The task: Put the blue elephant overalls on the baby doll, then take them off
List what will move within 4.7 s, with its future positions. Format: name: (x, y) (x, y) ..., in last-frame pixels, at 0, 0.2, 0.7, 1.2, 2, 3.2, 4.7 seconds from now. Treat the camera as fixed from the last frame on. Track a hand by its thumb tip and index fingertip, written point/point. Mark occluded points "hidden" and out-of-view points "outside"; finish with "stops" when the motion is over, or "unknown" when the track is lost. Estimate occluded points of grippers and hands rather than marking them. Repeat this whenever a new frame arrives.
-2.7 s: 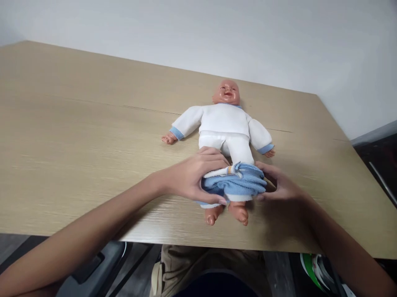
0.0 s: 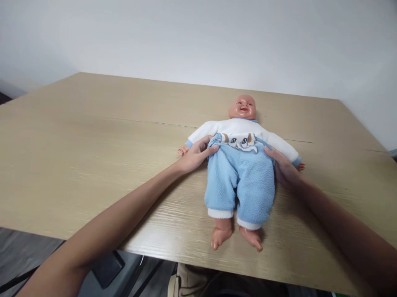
left hand: (222, 147)/(216, 149) (219, 155)/(213, 153) (215, 158)/(210, 155) (215, 154)/(210, 151) (214, 154)/(210, 152) (215, 156)/(214, 151) (211, 138)/(212, 148)
right hand: (261, 148)/(256, 148) (263, 152)/(259, 153) (269, 162)/(264, 158) (267, 162)/(265, 159) (265, 154)/(262, 155) (262, 162)/(262, 154) (264, 152)/(260, 148)

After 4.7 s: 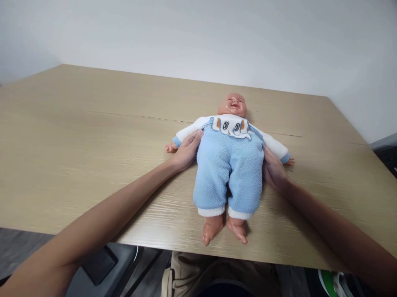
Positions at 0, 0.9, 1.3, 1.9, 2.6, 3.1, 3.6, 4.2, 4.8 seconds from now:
left hand: (204, 130)/(206, 142) (205, 130)/(211, 135) (204, 128)/(207, 137) (204, 140)/(203, 141) (204, 130)/(201, 138) (198, 125)/(200, 135) (197, 132)/(200, 136) (197, 140)/(198, 132) (192, 125)/(191, 130)
right hand: (256, 145)/(253, 141) (256, 144)/(251, 145) (258, 146)/(252, 145) (257, 146)/(252, 144) (263, 147)/(265, 150) (247, 121)/(251, 124) (198, 130)/(191, 131) (216, 119)/(203, 111) (202, 121)/(208, 121)

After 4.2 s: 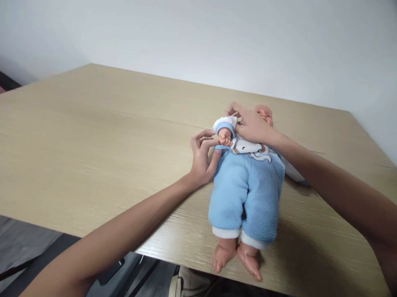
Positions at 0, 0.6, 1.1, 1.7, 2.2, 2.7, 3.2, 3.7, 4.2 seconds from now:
left hand: (219, 150)/(221, 143) (215, 135)/(211, 138) (222, 134)/(219, 135) (232, 131)/(227, 129) unknown
right hand: (237, 129)/(225, 120) (224, 131)/(229, 130) (235, 136)/(242, 135) (240, 138)/(243, 133) (240, 133)/(245, 129) (247, 137)/(256, 138) (269, 149)/(276, 141) (298, 178)/(300, 161) (286, 144)/(293, 131)

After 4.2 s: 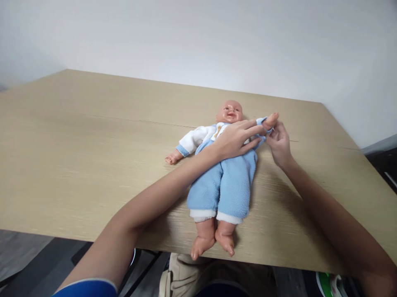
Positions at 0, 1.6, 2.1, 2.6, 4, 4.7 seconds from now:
left hand: (261, 139)/(263, 137) (247, 127)/(247, 128) (242, 125)/(243, 124) (243, 132)/(244, 129) (258, 149)/(251, 145) (260, 157)/(264, 142)

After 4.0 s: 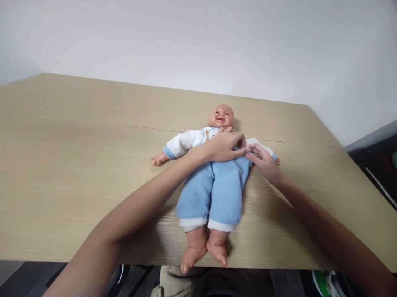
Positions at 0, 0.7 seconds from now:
left hand: (248, 150)/(242, 147) (251, 159)/(254, 143)
right hand: (242, 153)/(244, 154) (262, 159)/(270, 151)

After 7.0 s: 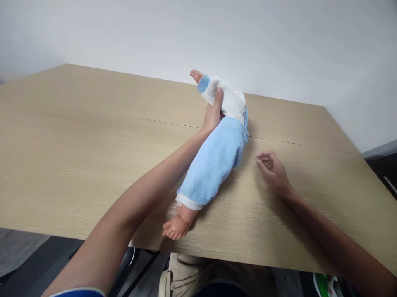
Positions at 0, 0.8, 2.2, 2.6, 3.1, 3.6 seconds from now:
baby doll in white top: hidden (239, 153) (242, 161) stops
blue elephant overalls: (206, 159) (234, 170) (241, 170) (239, 169) (237, 170) (236, 168)
right hand: (256, 159)/(258, 158) (279, 154)/(273, 151) unknown

